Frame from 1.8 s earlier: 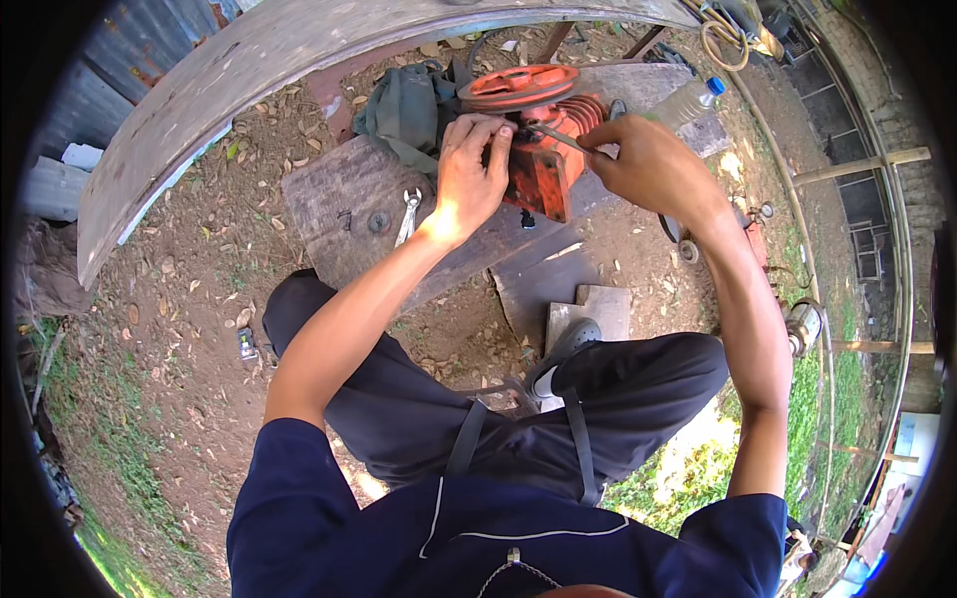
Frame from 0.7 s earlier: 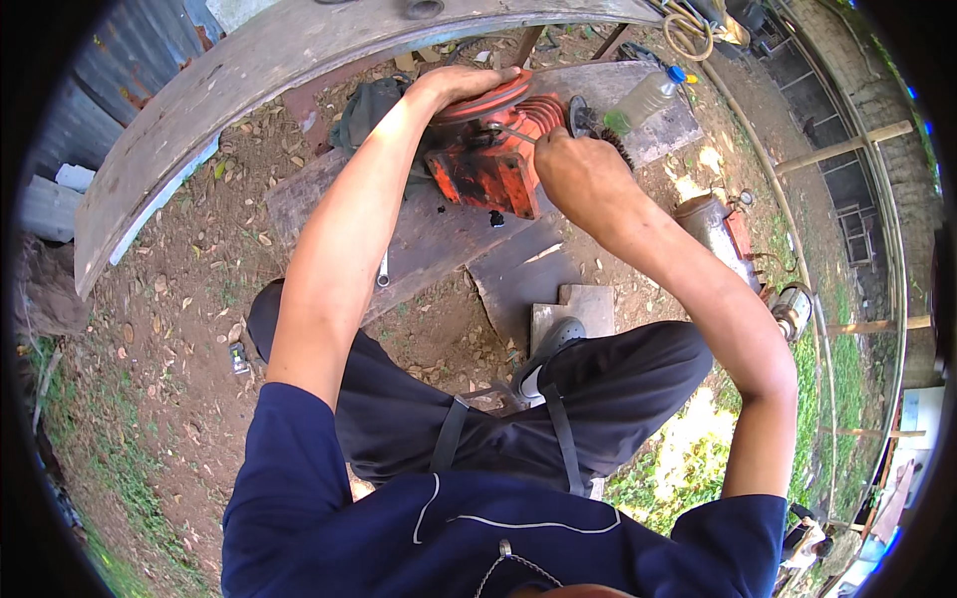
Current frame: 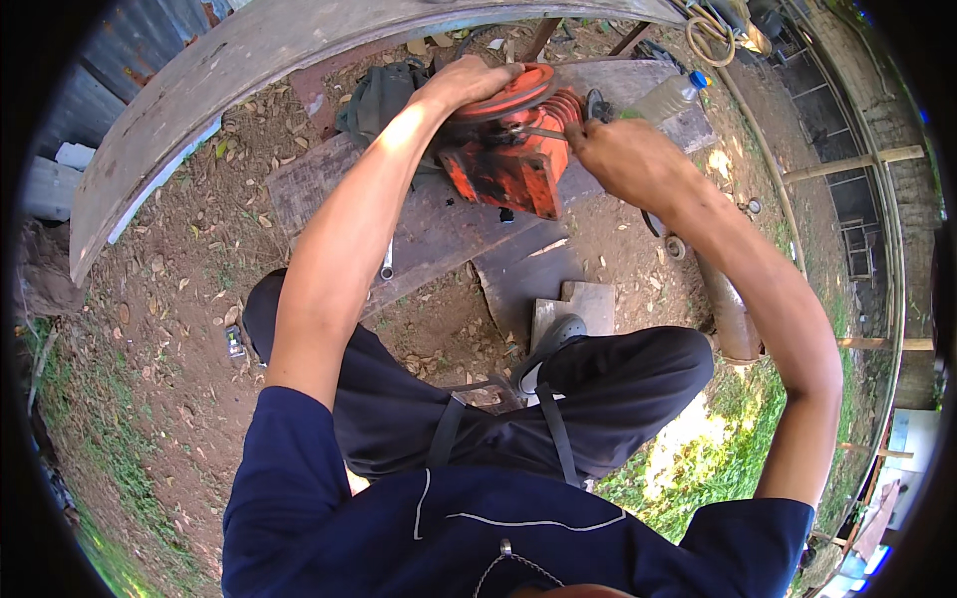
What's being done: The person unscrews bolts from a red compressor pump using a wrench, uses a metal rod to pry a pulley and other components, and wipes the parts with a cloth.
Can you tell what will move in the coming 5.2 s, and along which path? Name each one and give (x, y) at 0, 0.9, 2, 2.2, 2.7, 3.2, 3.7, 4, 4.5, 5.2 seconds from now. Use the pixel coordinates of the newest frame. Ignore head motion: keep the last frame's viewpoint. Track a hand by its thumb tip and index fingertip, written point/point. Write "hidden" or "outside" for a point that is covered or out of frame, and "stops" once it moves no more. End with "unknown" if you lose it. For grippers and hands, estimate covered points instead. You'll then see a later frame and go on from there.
red compressor pump with pulley: (505, 141) (521, 140) (541, 152) (533, 157) (544, 163) (551, 151) (543, 139) (548, 135) (541, 142) (538, 153)
silver combination wrench: (556, 136) (578, 153) (567, 223) (564, 224) (560, 209) (563, 208) (561, 203) (561, 201) (553, 205) (540, 224)
left hand: (525, 69)/(491, 92) (442, 113)/(461, 116) (514, 73)/(497, 93) (494, 65)/(490, 88) (527, 110)/(517, 120) (562, 183)/(538, 123) (548, 174)/(518, 118) (567, 181)/(530, 111) (554, 172)/(522, 90) (558, 182)/(546, 133)
right hand: (590, 147)/(588, 138) (615, 173)/(596, 151) (570, 239)/(573, 237) (563, 229)/(565, 227) (558, 224)/(555, 226) (559, 224)/(565, 223) (519, 223)/(549, 208) (557, 229)/(577, 198) (551, 231)/(567, 195) (540, 245)/(551, 209)

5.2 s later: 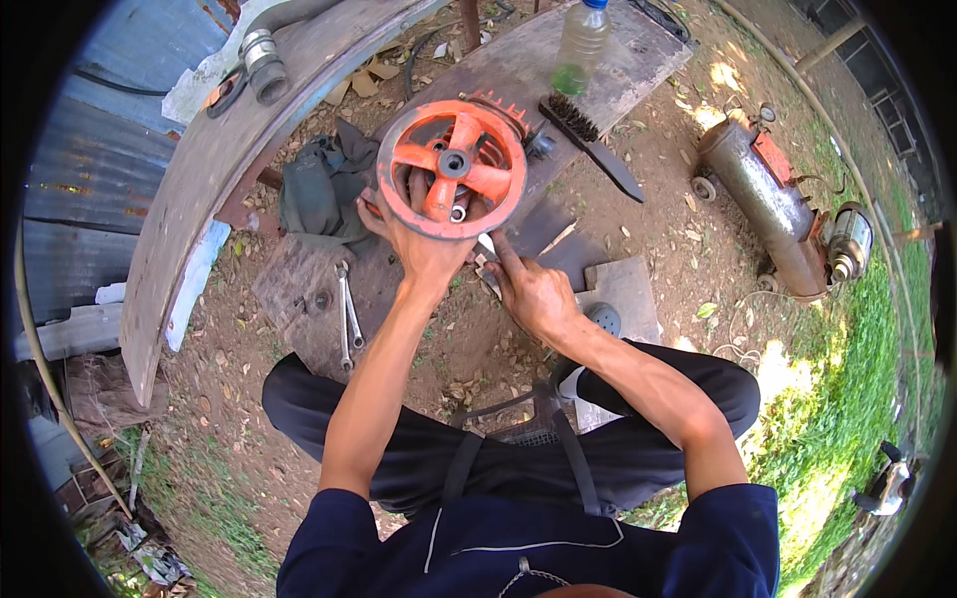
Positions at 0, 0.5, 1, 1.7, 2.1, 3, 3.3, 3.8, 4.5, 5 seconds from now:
red compressor pump with pulley: (453, 176) (455, 175) (458, 174) (457, 175) (456, 172) (458, 160) (456, 159) (462, 158) (460, 155) (454, 149)
silver combination wrench: (489, 247) (493, 242) (494, 245) (491, 249) (492, 242) (510, 200) (515, 198) (520, 200) (525, 188) (524, 188)
left hand: (483, 200)/(443, 157) (441, 183)/(403, 158) (379, 174)/(393, 176) (379, 174)/(390, 186) (378, 174)/(389, 184) (387, 175)/(397, 177) (333, 168)/(358, 182) (529, 155)/(515, 96) (540, 141)/(529, 110) (451, 226)/(498, 228)
right hand: (496, 268)/(495, 227) (501, 265)/(499, 225) (502, 270)/(501, 220) (505, 268)/(495, 226) (521, 270)/(501, 228) (520, 220)/(518, 191) (513, 212)/(532, 207) (512, 211)/(542, 207) (534, 201)/(548, 202) (517, 199)/(545, 203)

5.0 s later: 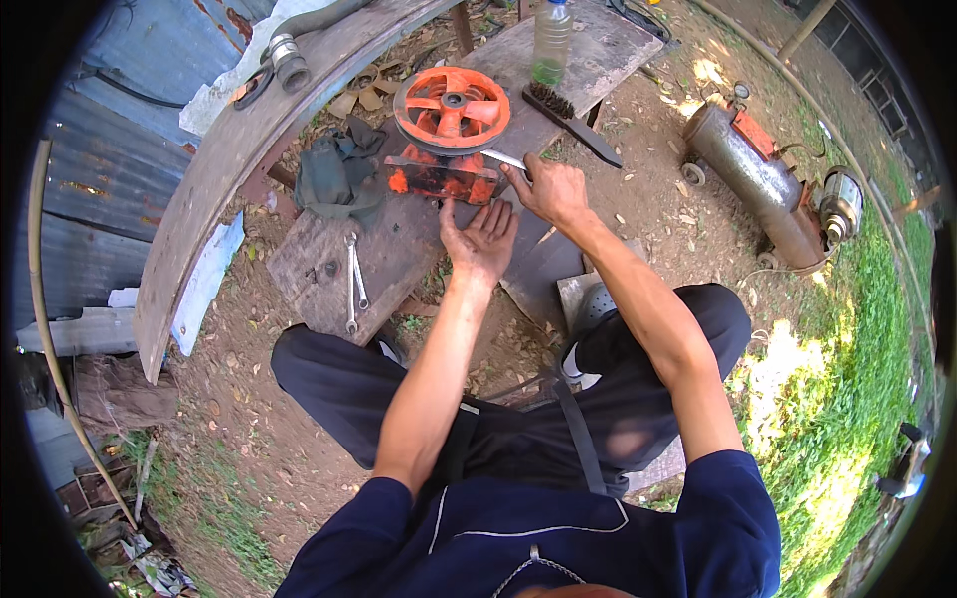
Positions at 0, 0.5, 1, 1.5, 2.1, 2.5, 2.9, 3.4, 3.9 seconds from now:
red compressor pump with pulley: (449, 132) (454, 130) (452, 126) (459, 129) (439, 142) stops
silver combination wrench: (511, 161) (514, 158) (504, 153) (516, 146) (510, 158) (506, 166) (476, 187) (469, 216) (459, 240)
left hand: (448, 195)/(493, 204) (416, 182)/(469, 149) (408, 179)/(465, 143) (419, 179)/(485, 144) (398, 186)/(454, 175) (413, 193)/(451, 216) (437, 185)/(428, 177) (449, 186)/(434, 184) (448, 201)/(427, 185)
right hand: (506, 170)/(533, 175) (505, 159)/(539, 173) (504, 163)/(535, 174) (514, 157)/(545, 161) (493, 142)/(504, 122) (505, 180)/(538, 180) (479, 199)/(496, 219) (463, 211)/(470, 248) (450, 221)/(452, 265)

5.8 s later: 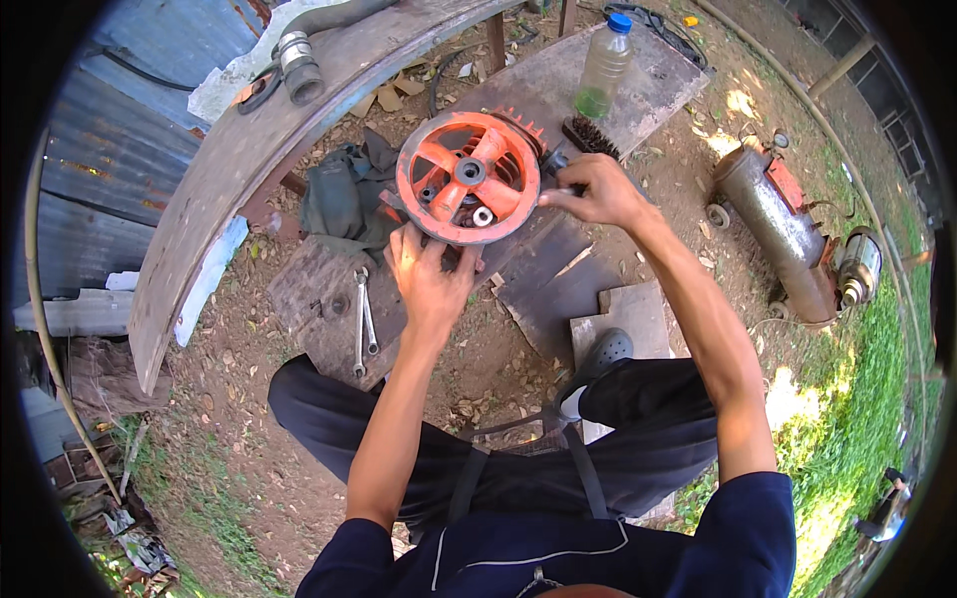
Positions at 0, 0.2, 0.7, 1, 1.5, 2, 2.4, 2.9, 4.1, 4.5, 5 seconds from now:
silver combination wrench: (543, 199) (538, 221) (494, 282) (528, 242) (550, 218) (563, 245) (539, 239) stops
left hand: (477, 245)/(455, 225) (477, 242)/(451, 226) (469, 244)/(454, 234) (472, 251)/(451, 230) (466, 251)/(454, 235) (469, 235)/(450, 213) (463, 228)/(444, 203) (464, 224)/(442, 201) (468, 228)/(452, 217) (463, 230)/(444, 212) (460, 233)/(444, 215)
right hand: (544, 203)/(575, 195) (548, 227)/(573, 229) (494, 288)/(499, 320) (529, 246)/(553, 260) (561, 220)/(580, 216) (567, 248)/(597, 260) (548, 245)/(575, 261) stops

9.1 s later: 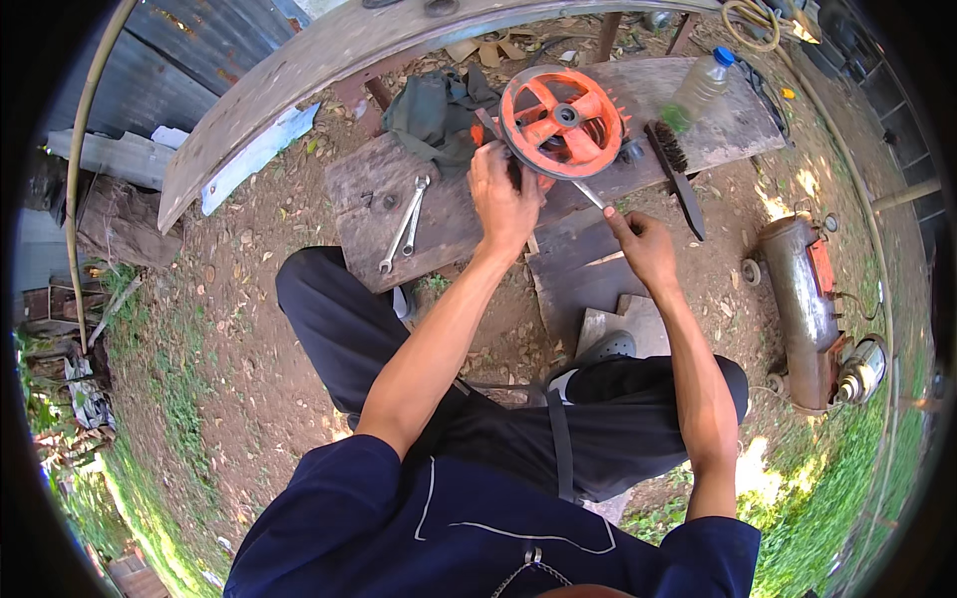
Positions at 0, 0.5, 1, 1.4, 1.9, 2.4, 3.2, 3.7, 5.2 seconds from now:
red compressor pump with pulley: (553, 130) (548, 135) (548, 135) (548, 135) (548, 135) (548, 135) (551, 136) (550, 122) (550, 109)
silver combination wrench: (603, 205) (577, 217) (579, 214) (597, 215) (588, 218) (598, 212) (616, 112) (621, 81) (625, 133)
left hand: (530, 162)/(514, 148) (370, 207)/(367, 199) (373, 219)/(367, 214) (356, 200)/(386, 204) (435, 137)/(417, 107) (436, 132)/(425, 130) (532, 183)/(537, 147) (515, 128)/(524, 94) (521, 39)/(517, 38)
right hand: (607, 211)/(623, 240) (584, 225)/(605, 249) (585, 224)/(606, 246) (605, 226)/(625, 247) (599, 228)/(620, 247) (607, 225)/(628, 242) (607, 128)/(605, 146) (596, 92)/(597, 113) (625, 143)/(627, 157)

